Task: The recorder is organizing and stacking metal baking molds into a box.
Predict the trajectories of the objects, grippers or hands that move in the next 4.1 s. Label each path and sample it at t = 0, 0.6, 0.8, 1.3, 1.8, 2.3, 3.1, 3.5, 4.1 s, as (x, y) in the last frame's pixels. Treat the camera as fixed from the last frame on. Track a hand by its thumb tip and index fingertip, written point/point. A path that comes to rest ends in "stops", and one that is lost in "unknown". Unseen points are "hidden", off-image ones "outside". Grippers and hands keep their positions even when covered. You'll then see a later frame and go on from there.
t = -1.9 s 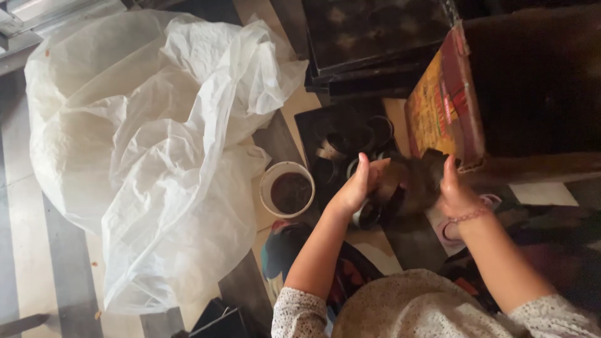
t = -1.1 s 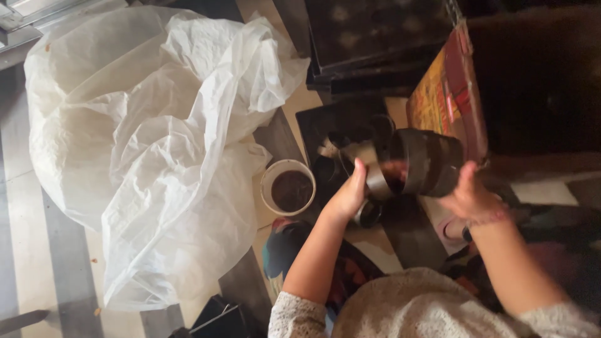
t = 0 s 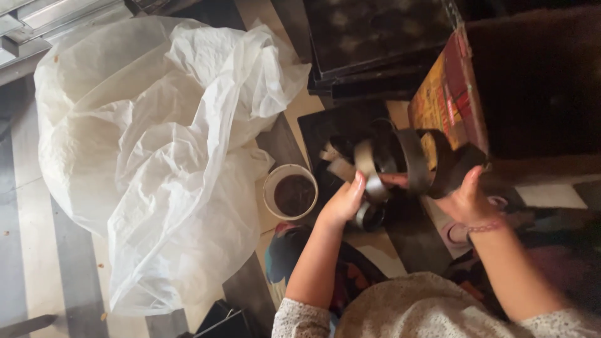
bunch of metal ring molds: (406, 167) (390, 162) (369, 151) (359, 158) (345, 158) (275, 152) (284, 139) (312, 147) (346, 169)
left hand: (364, 163)/(394, 168) (405, 190)/(386, 156) (386, 173)/(375, 158) (378, 174)/(368, 161) (366, 169)/(346, 153) (303, 153)/(287, 155) (302, 139)/(297, 140) (333, 143)/(316, 141) (358, 168)/(350, 155)
right hand: (463, 155)/(409, 156) (401, 156)/(379, 165) (392, 176)/(386, 173) (381, 195)/(379, 185) (368, 194)/(366, 179) (333, 203)/(332, 202) (301, 177)/(295, 182) (363, 173)/(374, 173) (373, 192)/(377, 185)

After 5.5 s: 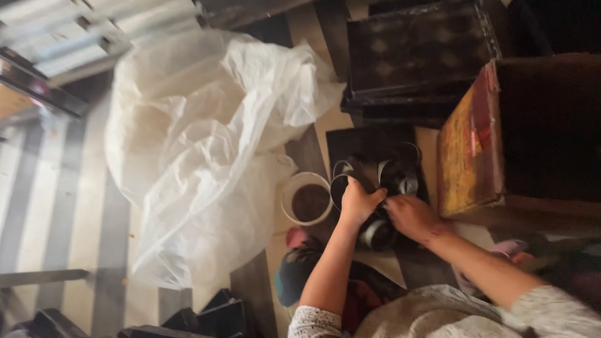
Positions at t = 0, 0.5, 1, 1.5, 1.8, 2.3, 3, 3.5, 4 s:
bunch of metal ring molds: (368, 182) (368, 184) (373, 182) (383, 193) (383, 192) (389, 200) (386, 196) (393, 195) (392, 196)
left hand: (382, 190)/(360, 169) (380, 190)/(360, 169) (373, 176)/(367, 169) (385, 185)/(380, 173) (387, 184)/(378, 172) (382, 184)/(374, 173) (381, 187)/(373, 174) (381, 181)/(378, 176) (372, 179)/(378, 176)

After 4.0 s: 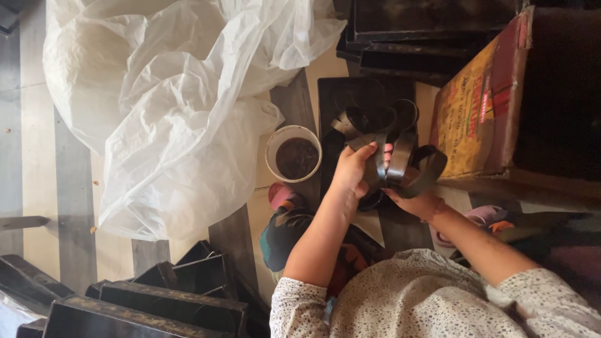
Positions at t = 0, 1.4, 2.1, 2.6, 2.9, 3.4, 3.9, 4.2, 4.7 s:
left hand: (375, 144)/(381, 140) (373, 140)/(378, 140) (382, 147)/(389, 149) (371, 146)/(377, 149) (383, 150)/(384, 159) (364, 136)/(371, 144) (374, 141)/(381, 145) (386, 150)/(383, 150) (376, 140)/(378, 140)
right hand: (383, 187)/(385, 169) (375, 199)/(379, 183) (381, 195)/(381, 184) (375, 203)/(377, 185) (382, 196)/(381, 187) (384, 187)/(388, 172) (385, 189)/(388, 171) (383, 181)/(391, 171) (384, 182)/(390, 166)

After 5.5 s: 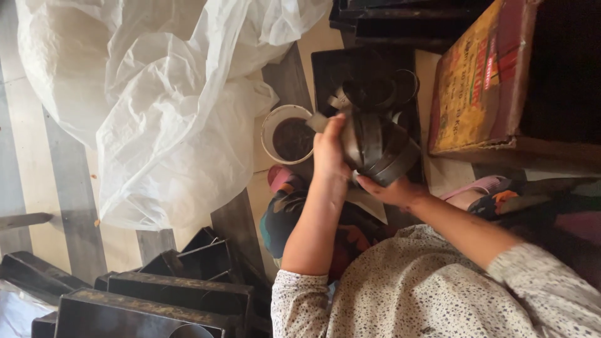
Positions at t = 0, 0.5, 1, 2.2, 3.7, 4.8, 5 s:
bunch of metal ring molds: (376, 146) (376, 143) (423, 177) (405, 172) (395, 157) stops
single metal ring mold: hidden hidden (313, 103) (330, 80) (326, 98) (380, 124) (377, 115)
left hand: (344, 113)/(351, 121) (343, 118)/(356, 120) (315, 103)/(324, 108) (317, 92)/(326, 95) (327, 102)/(348, 107) (362, 121)/(369, 137) (374, 121)/(375, 134)
right hand: (362, 173)/(364, 152) (359, 175)/(359, 159) (401, 172)/(403, 181) (403, 168)/(404, 172) (365, 139)/(364, 128) (366, 166)/(366, 159) (367, 156)/(368, 145)

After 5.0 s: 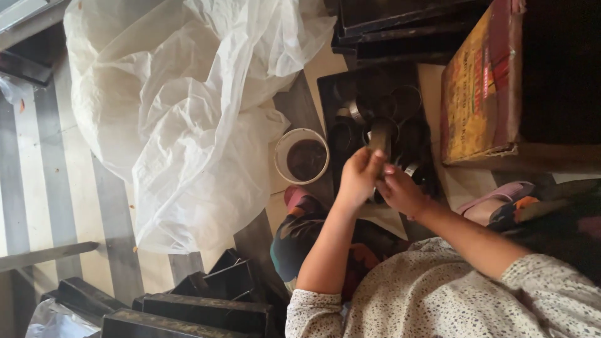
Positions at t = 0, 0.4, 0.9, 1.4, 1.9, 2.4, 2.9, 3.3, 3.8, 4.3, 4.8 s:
left hand: (379, 150)/(382, 161) (397, 163)/(393, 169) (376, 156)/(373, 154) (376, 164)/(371, 152) (316, 166)/(312, 165) (324, 172)/(306, 164) (300, 142)/(309, 141) (480, 219)/(470, 188) (535, 177)/(538, 137) (513, 126)/(510, 118) (536, 114)/(531, 98)
right hand: (379, 181)/(379, 170) (388, 184)/(383, 176) (413, 205)/(410, 198) (408, 213)/(407, 207) (406, 228)/(405, 222) (417, 247)/(416, 243) (400, 211)/(394, 205) (499, 159)/(454, 141) (562, 176)/(500, 164) outside (542, 124)/(553, 127)

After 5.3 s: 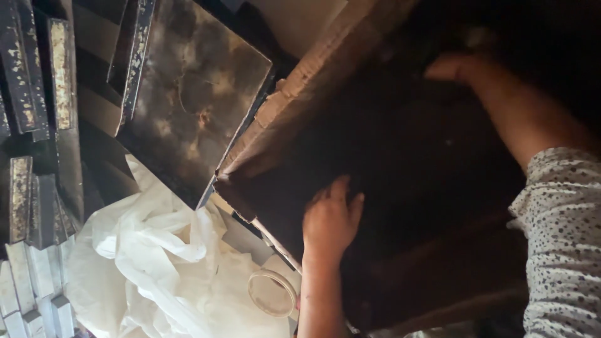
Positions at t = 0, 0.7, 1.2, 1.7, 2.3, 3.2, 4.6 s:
bunch of metal ring molds: hidden hidden (344, 147) (311, 186) (307, 194) (327, 157) outside
left hand: (360, 196)/(344, 177) (352, 196)/(337, 178) (342, 190)/(331, 178) (316, 224)/(309, 194) (334, 232)/(313, 194) (323, 209)/(311, 182) outside
right hand: (436, 87)/(446, 71) (435, 105)/(429, 98) (351, 170)/(350, 158) (319, 231)/(340, 227) (342, 223)/(357, 209) (412, 160)/(422, 149) outside

